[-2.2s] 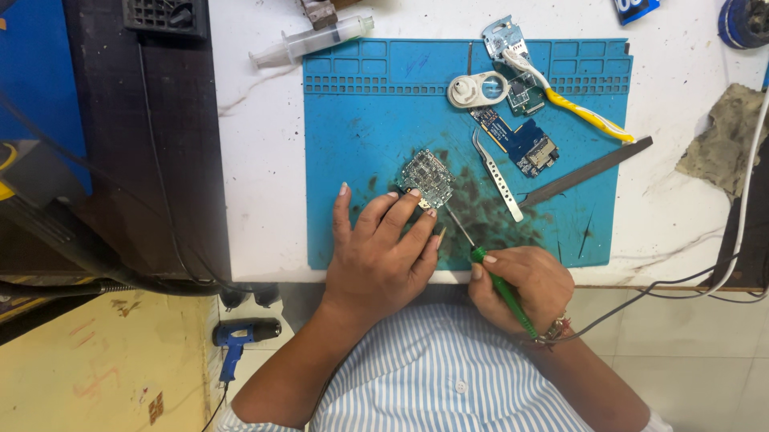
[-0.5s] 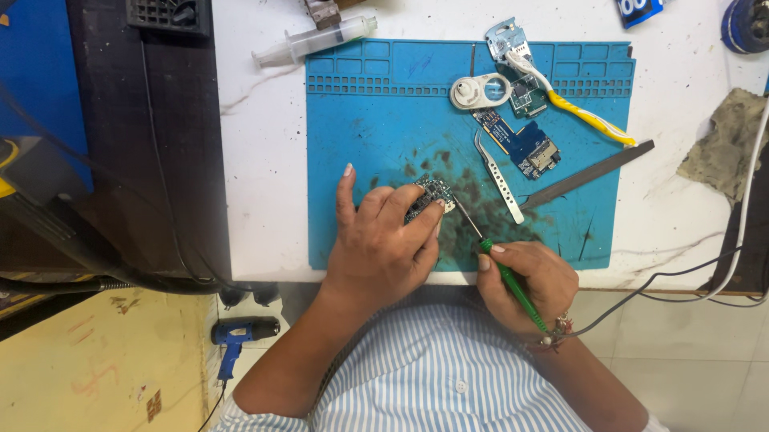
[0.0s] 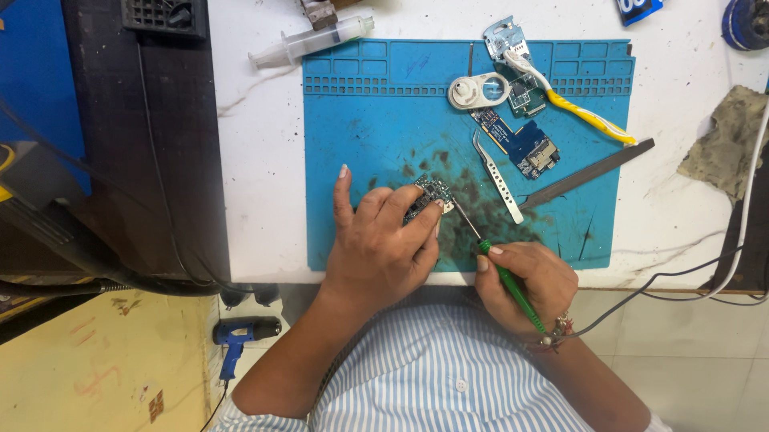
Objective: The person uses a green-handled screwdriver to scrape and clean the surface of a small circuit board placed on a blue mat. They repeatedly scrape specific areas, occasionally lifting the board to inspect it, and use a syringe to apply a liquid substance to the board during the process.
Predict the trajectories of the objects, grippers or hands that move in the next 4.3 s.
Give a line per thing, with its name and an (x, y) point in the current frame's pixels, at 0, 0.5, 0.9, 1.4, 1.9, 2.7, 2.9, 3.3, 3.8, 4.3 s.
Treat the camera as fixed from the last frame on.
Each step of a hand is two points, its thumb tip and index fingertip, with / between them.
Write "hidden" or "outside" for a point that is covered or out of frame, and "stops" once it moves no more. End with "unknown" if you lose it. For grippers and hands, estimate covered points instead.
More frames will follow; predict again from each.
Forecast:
green-handled screwdriver: (499, 265) (498, 266) (497, 264) (498, 264) (498, 267) (505, 268) (505, 264) (521, 227) (536, 258) (532, 261)
small dark green circuit board: (427, 200) (426, 201) (427, 199) (428, 199) (427, 202) (432, 199) (434, 202) (419, 172) (471, 210) (444, 200)
left hand: (434, 230)/(435, 204) (434, 230)/(436, 204) (434, 230)/(436, 204) (435, 229)/(437, 204) (434, 229)/(436, 204) (436, 231)/(438, 206) (435, 231)/(434, 199) (418, 197)/(408, 160) (456, 233)/(472, 189) (435, 230)/(452, 198)
right hand: (482, 256)/(492, 251) (483, 256)/(493, 252) (483, 257)/(493, 251) (483, 256)/(493, 251) (481, 257)/(492, 251) (487, 258)/(498, 251) (486, 259)/(502, 252) (504, 233)/(519, 221) (513, 246)/(531, 238) (520, 254)/(529, 244)

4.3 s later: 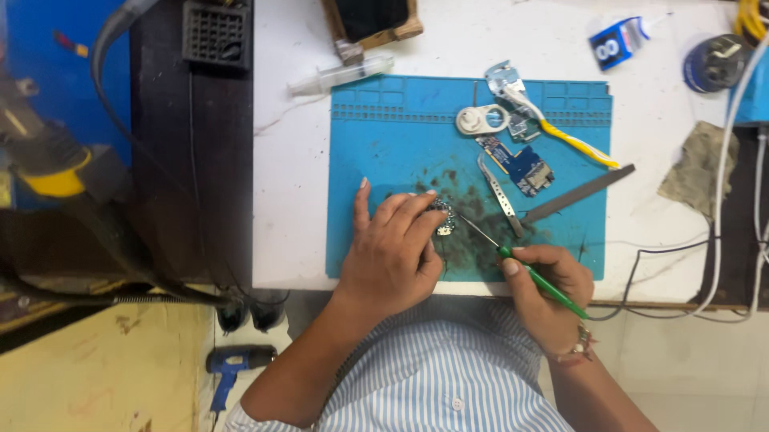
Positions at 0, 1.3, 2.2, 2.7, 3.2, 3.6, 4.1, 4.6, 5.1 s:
green-handled screwdriver: (521, 266) (514, 275) (502, 287) (501, 284) (535, 248) (618, 166) (558, 195) (542, 250) (553, 250)
small dark green circuit board: (434, 217) (422, 229) (422, 211) (423, 210) (417, 210) (415, 211) stops
left hand: (429, 245)/(441, 214) (436, 256)/(421, 211) (430, 250)/(422, 225) (430, 250)/(421, 224) (426, 249)/(416, 221) (424, 253)/(413, 220) (423, 245)/(410, 210) stops
right hand: (510, 262)/(517, 251) (499, 267)/(507, 261) (485, 277)/(497, 272) (486, 274)/(496, 271) (602, 267)/(600, 252) (665, 153)/(619, 166) (557, 200)/(540, 184) (543, 256)/(529, 234) (541, 250)/(539, 235)

